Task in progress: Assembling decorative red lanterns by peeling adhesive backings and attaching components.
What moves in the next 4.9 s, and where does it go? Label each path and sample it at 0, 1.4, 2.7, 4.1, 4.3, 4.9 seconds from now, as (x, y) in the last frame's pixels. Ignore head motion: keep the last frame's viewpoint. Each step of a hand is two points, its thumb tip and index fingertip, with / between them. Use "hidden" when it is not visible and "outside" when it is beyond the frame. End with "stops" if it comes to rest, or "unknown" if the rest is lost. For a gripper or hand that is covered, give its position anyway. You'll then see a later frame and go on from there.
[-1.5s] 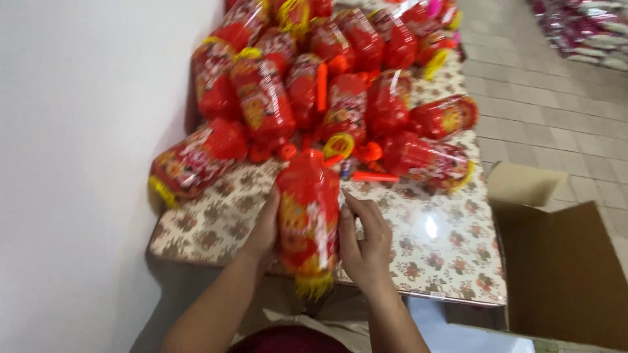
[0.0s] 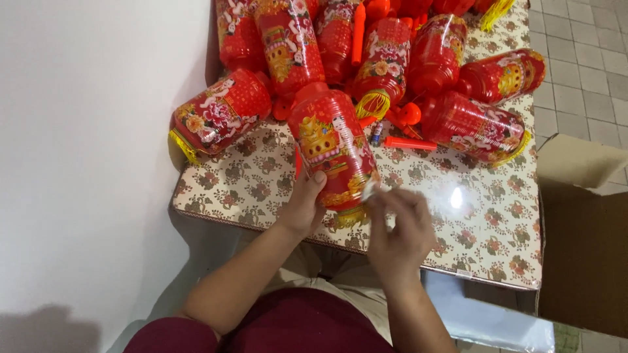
small white wad of tissue: (369, 191) (369, 191) (361, 189) (363, 200) (362, 203) (357, 206)
left hand: (336, 160)/(326, 136) (323, 173)/(333, 144) (307, 179)/(316, 145) (315, 189)/(331, 152) (326, 191)/(328, 149) (328, 196)/(336, 154)
right hand: (379, 195)/(377, 192) (374, 197)/(375, 193) (371, 199)/(363, 189) (366, 207)/(367, 201) (366, 210)/(368, 205) (359, 211)/(359, 209)

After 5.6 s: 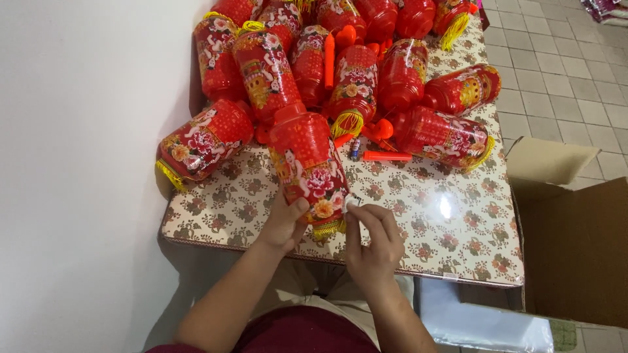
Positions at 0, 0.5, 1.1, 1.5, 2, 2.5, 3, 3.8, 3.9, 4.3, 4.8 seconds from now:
red lantern with yellow tassel: (308, 167) (313, 167) (316, 174) (315, 174) (314, 174) (314, 173) (314, 165) (311, 166) (311, 167) (313, 172) (315, 211)
small white wad of tissue: (349, 204) (344, 207) (345, 211) (346, 214) (347, 217) (353, 208) (352, 207) (357, 201) (355, 202) (342, 216) (343, 176)
left hand: (310, 198)/(307, 161) (318, 203)/(307, 161) (311, 201)/(306, 168) (308, 197)/(312, 168) (307, 200)/(312, 169) (313, 205)/(304, 169) (318, 200)/(305, 159) (308, 198)/(306, 164) (313, 195)/(306, 167) (301, 203)/(315, 172) (302, 236)/(302, 188)
right hand: (355, 211)/(349, 206) (347, 217)/(347, 211) (359, 214)/(359, 206) (352, 221)/(354, 215) (344, 230)/(346, 228) (350, 221)/(352, 218) (355, 214)/(359, 214) (361, 208)/(363, 200) (358, 210)/(360, 201) (348, 224)/(347, 217) (357, 181)/(351, 176)

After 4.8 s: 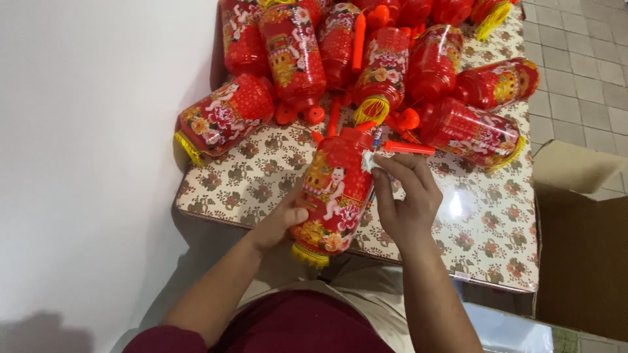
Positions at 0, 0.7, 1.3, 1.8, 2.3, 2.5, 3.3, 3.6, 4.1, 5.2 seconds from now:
red lantern with yellow tassel: (334, 194) (322, 193) (324, 189) (321, 199) (322, 183) (332, 173) (379, 180) (388, 195) (395, 187) (410, 165)
small white wad of tissue: (368, 161) (341, 197) (320, 226) (367, 170) (324, 224) hidden hidden hidden hidden (374, 186)
red plastic lantern handle with cap: (298, 167) (298, 167) (298, 167) (298, 167) (298, 167) (298, 167) (298, 167) (313, 165) (289, 206) (342, 212)
left hand: (320, 218)/(321, 170) (303, 209)/(316, 158) (302, 198)/(313, 150) (304, 211)/(316, 155) (303, 196)/(303, 144) (332, 206)/(301, 132) (323, 180)/(312, 149) (313, 177)/(310, 161) (306, 173)/(319, 167) (338, 201)/(349, 177)
right hand: (382, 167)/(377, 161) (340, 209)/(337, 208) (320, 241)/(319, 229) (368, 181)/(370, 175) (324, 235)/(325, 226) (375, 204)/(376, 191) (379, 233)/(420, 169) (394, 244)/(427, 179) (394, 230)/(433, 171) (373, 191)/(379, 176)

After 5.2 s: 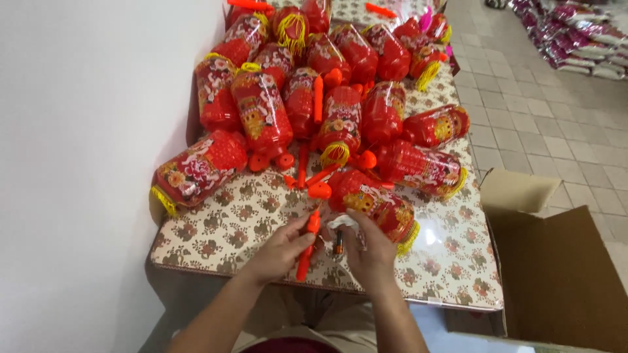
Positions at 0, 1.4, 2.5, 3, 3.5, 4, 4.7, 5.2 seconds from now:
small white wad of tissue: (341, 222) (313, 216) (324, 222) (319, 217) (318, 217) (323, 214) (315, 217) (333, 215)
red plastic lantern handle with cap: (308, 245) (306, 227) (304, 224) (309, 230) (310, 228) (311, 227) (301, 230) (300, 218)
right hand: (341, 226)/(344, 211) (321, 222)/(315, 215) (329, 228)/(327, 220) (324, 224)/(320, 218) (323, 224)/(319, 217) (328, 223)/(322, 213) (321, 227)/(315, 218) (338, 221)/(336, 212)

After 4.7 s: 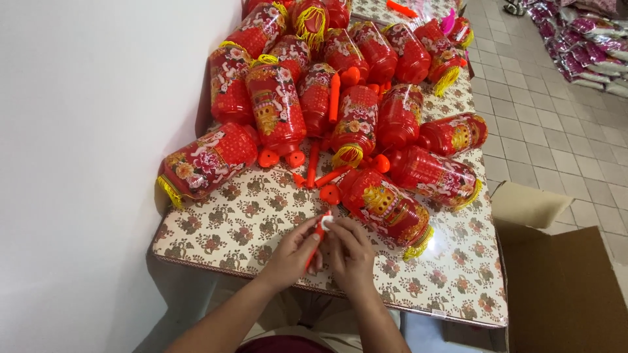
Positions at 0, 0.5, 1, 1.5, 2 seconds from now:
small white wad of tissue: (327, 223) (344, 221) (328, 224) stops
red plastic lantern handle with cap: (317, 240) (316, 230) (314, 250) (313, 256) (316, 251)
right hand: (332, 233)/(326, 223) (349, 228)/(348, 218) (334, 232)/(329, 223) stops

